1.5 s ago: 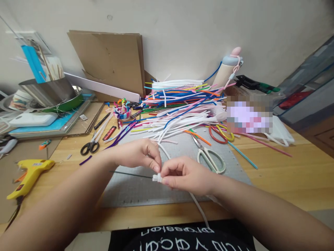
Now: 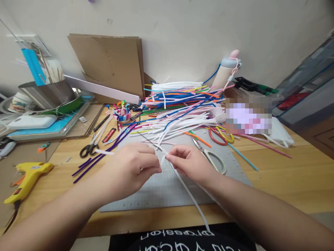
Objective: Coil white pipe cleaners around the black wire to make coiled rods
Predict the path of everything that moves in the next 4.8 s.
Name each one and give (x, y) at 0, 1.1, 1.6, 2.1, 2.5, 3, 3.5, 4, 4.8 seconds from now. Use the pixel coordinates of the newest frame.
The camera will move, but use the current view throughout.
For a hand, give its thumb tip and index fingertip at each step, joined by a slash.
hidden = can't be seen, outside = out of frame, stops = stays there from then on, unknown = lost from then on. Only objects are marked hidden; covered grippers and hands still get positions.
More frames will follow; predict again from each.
black wire wrapped in white pipe cleaner: (164, 155) (155, 183) (164, 153) (158, 178) (163, 158) (165, 158) (192, 184) (190, 185) (192, 193)
left hand: (160, 166)/(158, 175) (159, 168)/(155, 170) (160, 170)/(158, 172) (160, 163)/(157, 165) (157, 166)/(156, 172) (160, 161)/(158, 167) (162, 167)/(160, 174) (157, 149)/(159, 149) (163, 166)/(161, 160)
right hand: (165, 157)/(169, 162) (159, 188)/(164, 195) (166, 156)/(169, 162) (162, 183)/(163, 187) (165, 160)/(167, 166) (167, 162)/(168, 166) (168, 155)/(166, 153) (166, 155)/(170, 157) (164, 165)/(163, 174)

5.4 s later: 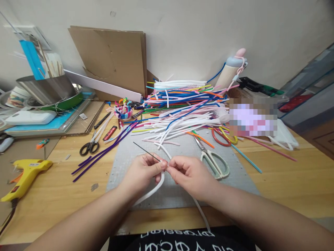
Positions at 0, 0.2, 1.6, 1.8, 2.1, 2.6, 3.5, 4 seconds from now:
black wire wrapped in white pipe cleaner: (167, 165) (195, 193) (201, 192) (199, 187) (163, 171) (200, 185) (165, 168) (201, 188)
left hand: (169, 163)/(165, 166) (169, 162)/(164, 163) (165, 161)/(162, 168) (163, 165)/(161, 169) (166, 168)/(159, 172) (167, 166)/(163, 171) (150, 154)/(149, 158) (153, 167)/(149, 174)
right hand: (167, 168)/(174, 178) (163, 165)/(166, 171) (174, 162)/(171, 164) (172, 153)/(170, 153) (164, 172)/(161, 172) (173, 153)/(171, 151) (163, 170)/(161, 168) (174, 154)/(169, 152)

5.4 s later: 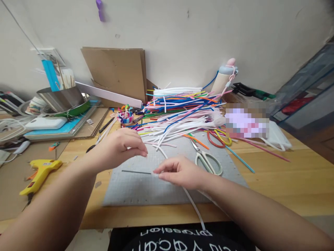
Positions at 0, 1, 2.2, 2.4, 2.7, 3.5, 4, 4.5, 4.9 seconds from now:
black wire wrapped in white pipe cleaner: (156, 174) (161, 164) (159, 159) (155, 174) (193, 182) (195, 183) (158, 165) (168, 163) (188, 184)
left hand: (146, 153)/(146, 157) (153, 147)/(151, 152) (154, 165)/(153, 170) (149, 157)/(148, 161) (162, 161)/(157, 169) (128, 143)/(128, 139) (154, 158)/(153, 161) (159, 161)/(157, 162) (161, 155)/(160, 156)
right hand: (159, 177)/(154, 175) (162, 166)/(160, 164) (160, 161)/(158, 159) (158, 177)/(154, 176) (169, 151)/(165, 148) (167, 154)/(161, 151) (159, 169)/(155, 168) (171, 166)/(165, 162) (161, 155)/(164, 159)

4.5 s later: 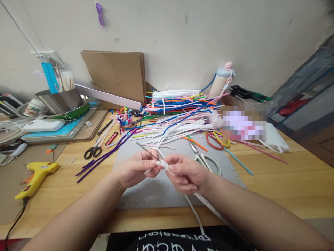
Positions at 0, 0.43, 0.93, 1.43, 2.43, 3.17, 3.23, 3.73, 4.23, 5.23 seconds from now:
black wire wrapped in white pipe cleaner: (166, 166) (186, 187) (183, 185) (159, 161) (179, 181) (155, 183) (156, 180) (160, 159) (159, 166) (184, 185)
left hand: (158, 164)/(156, 165) (160, 158)/(159, 158) (151, 152)/(148, 154) (155, 155)/(152, 159) (157, 157)/(155, 161) (150, 169)/(146, 174) (153, 167)/(150, 173) (156, 165)/(156, 166) (154, 162)/(152, 167) (156, 168)/(154, 175)
right hand: (169, 169)/(164, 165) (159, 158)/(163, 161) (160, 163)/(158, 167) (163, 166)/(168, 175) (161, 154)/(163, 159) (157, 183)/(154, 185) (158, 180)/(155, 182) (161, 159)/(160, 158) (160, 168)/(163, 165) (160, 159)/(159, 155)

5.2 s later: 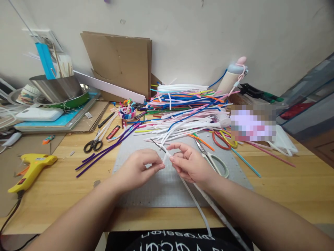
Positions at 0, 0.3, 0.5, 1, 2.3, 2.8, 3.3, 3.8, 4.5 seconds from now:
black wire wrapped in white pipe cleaner: (196, 186) (161, 171) (164, 183) (168, 162) (202, 189) (201, 188) (163, 172) (204, 106) (149, 101)
white pipe cleaner: (189, 191) (189, 191) (189, 191) (189, 191) (189, 191) (189, 191) (189, 191) (189, 191) (159, 148)
left hand: (165, 166)/(161, 173) (158, 164)/(157, 169) (161, 173)/(157, 177) (162, 162)/(160, 166) (160, 159)/(158, 161) (159, 153)/(161, 155) (161, 176)/(162, 179) (161, 161)/(160, 162) (145, 147)/(147, 149)
right hand: (170, 157)/(167, 152) (167, 174)/(160, 174) (167, 188)/(164, 185) (168, 165)/(162, 163) (170, 165)/(164, 162) (169, 164)/(162, 162) (168, 178)/(156, 178) (170, 152)/(159, 154) (165, 149)/(162, 149)

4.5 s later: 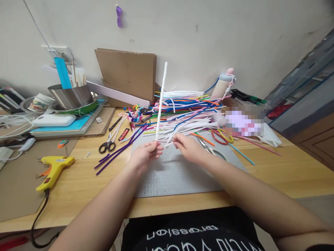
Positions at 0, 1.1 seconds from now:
black wire wrapped in white pipe cleaner: (161, 105) (175, 119)
white pipe cleaner: (169, 144) (209, 156)
left hand: (158, 144)/(160, 145) (168, 152)/(170, 153)

